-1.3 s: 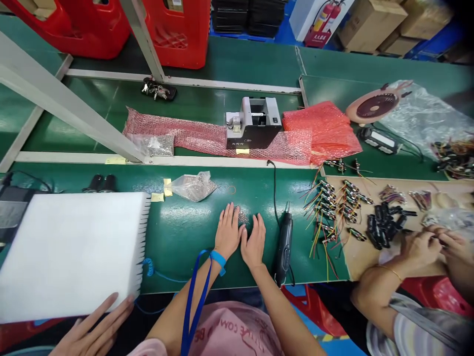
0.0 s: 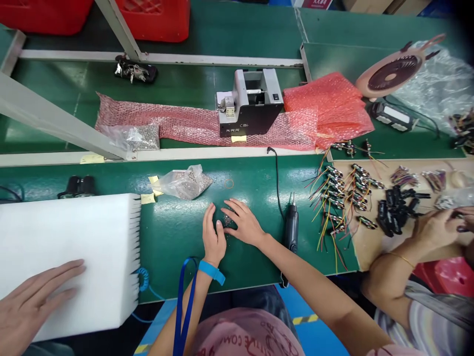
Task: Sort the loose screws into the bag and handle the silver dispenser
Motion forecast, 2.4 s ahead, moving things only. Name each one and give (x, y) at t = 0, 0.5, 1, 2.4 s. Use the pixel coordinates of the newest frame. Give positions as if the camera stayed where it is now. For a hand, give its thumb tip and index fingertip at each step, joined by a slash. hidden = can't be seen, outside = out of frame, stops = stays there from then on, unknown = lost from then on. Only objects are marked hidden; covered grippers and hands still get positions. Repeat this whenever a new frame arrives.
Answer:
pile of small loose screws: (227, 222) (221, 216) (225, 215) (219, 240)
left hand: (219, 222)/(216, 207) (218, 220)/(219, 208) (212, 218)/(217, 211) (225, 229)/(229, 231)
right hand: (223, 228)/(221, 209) (223, 215)/(229, 211) (224, 203)/(235, 208) (236, 220)/(228, 217)

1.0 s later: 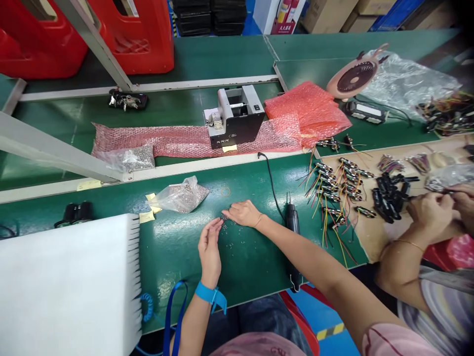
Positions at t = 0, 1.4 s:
pile of small loose screws: (225, 223) (222, 250)
left hand: (212, 227)/(216, 220) (227, 237)/(231, 239)
right hand: (223, 211)/(234, 215) (235, 226)/(227, 224)

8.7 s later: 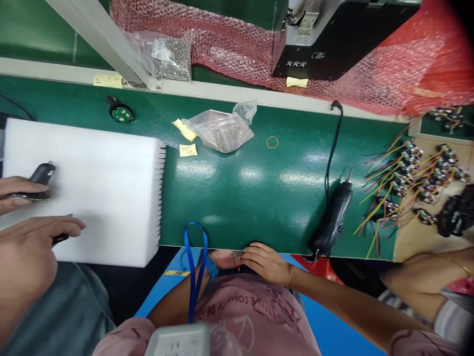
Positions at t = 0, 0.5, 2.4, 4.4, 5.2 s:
pile of small loose screws: hidden (229, 270) hidden (250, 119) (239, 126)

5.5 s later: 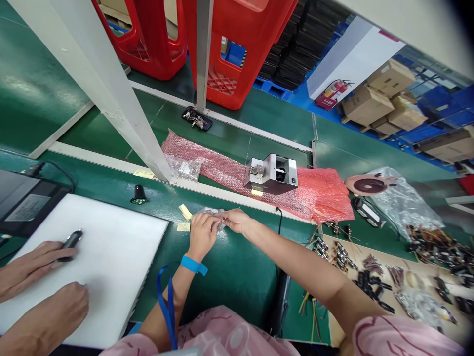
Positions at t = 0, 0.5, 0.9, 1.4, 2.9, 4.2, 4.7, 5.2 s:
open clear plastic bag of screws: (212, 217) (211, 219) (212, 219) (210, 221) (211, 219) (196, 219) stops
left hand: (218, 221)/(219, 222) (220, 226)/(221, 228) (222, 228)/(223, 230) (218, 232)/(220, 233) (217, 229)/(219, 229) (203, 223)/(205, 215) (227, 201)/(214, 190) (232, 223)/(232, 210)
right hand: (219, 211)/(218, 212) (221, 212)/(220, 213) (222, 208)/(220, 211) (219, 214)/(218, 218) (227, 225)/(221, 217) (228, 189)/(226, 191) (231, 197)/(223, 195) (218, 184)/(218, 186)

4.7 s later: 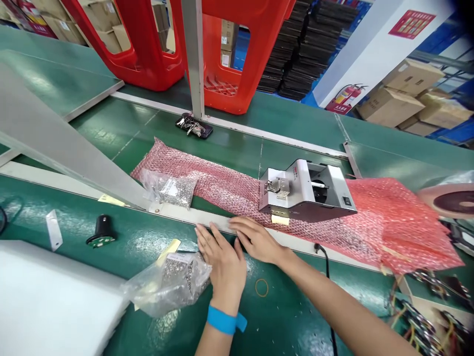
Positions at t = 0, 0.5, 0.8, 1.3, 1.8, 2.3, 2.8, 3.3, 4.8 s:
left hand: (233, 237)/(211, 221) (244, 280)/(243, 255) (241, 254)/(241, 237) (252, 256)/(248, 232) (240, 225)/(231, 211) (248, 229)/(244, 211) (227, 211)/(223, 197) (223, 200)/(220, 197) (238, 257)/(246, 256)
right hand: (239, 233)/(226, 229) (219, 209)/(220, 212) (231, 208)/(230, 210) (235, 209)/(234, 212) (245, 210)/(244, 211) (253, 216)/(246, 211) (250, 213)/(249, 215) (252, 213)/(249, 215) (253, 236)/(250, 240)

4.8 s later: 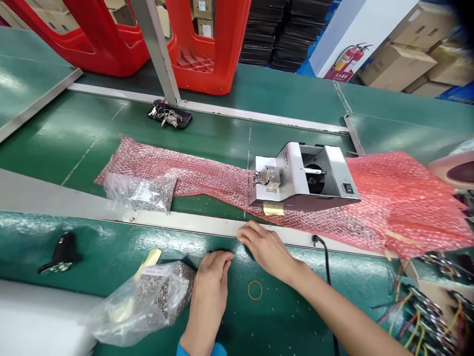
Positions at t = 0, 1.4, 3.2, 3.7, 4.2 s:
left hand: (226, 262)/(235, 260) (218, 245)/(222, 242) (193, 202)/(193, 203) unknown
right hand: (242, 237)/(239, 241) (229, 221)/(225, 220) (212, 205)/(208, 209) unknown

